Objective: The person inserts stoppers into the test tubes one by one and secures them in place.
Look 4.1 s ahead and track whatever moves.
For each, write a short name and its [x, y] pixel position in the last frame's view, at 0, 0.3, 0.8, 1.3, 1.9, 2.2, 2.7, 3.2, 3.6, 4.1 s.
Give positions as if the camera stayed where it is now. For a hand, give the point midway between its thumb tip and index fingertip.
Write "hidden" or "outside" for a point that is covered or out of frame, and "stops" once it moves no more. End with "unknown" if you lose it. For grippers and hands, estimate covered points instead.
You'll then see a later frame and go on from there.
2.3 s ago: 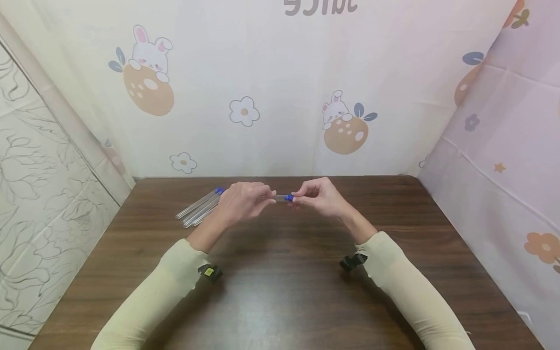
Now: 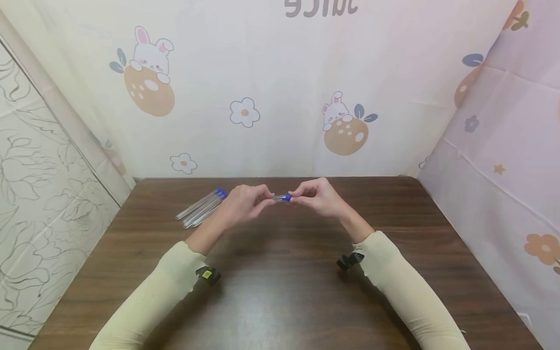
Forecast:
clear test tube with blue stopper: [277, 198] [277, 198] [277, 196] [264, 192] [248, 191] [245, 185] [240, 188] [239, 200] [235, 207] [233, 211]
left hand: [281, 202] [281, 202] [282, 199] [267, 196] [254, 193] [250, 187] [245, 191] [245, 202] [242, 208] [240, 212]
right hand: [299, 201] [300, 199] [299, 195] [310, 191] [320, 187] [322, 183] [323, 182] [325, 188] [326, 192] [326, 193]

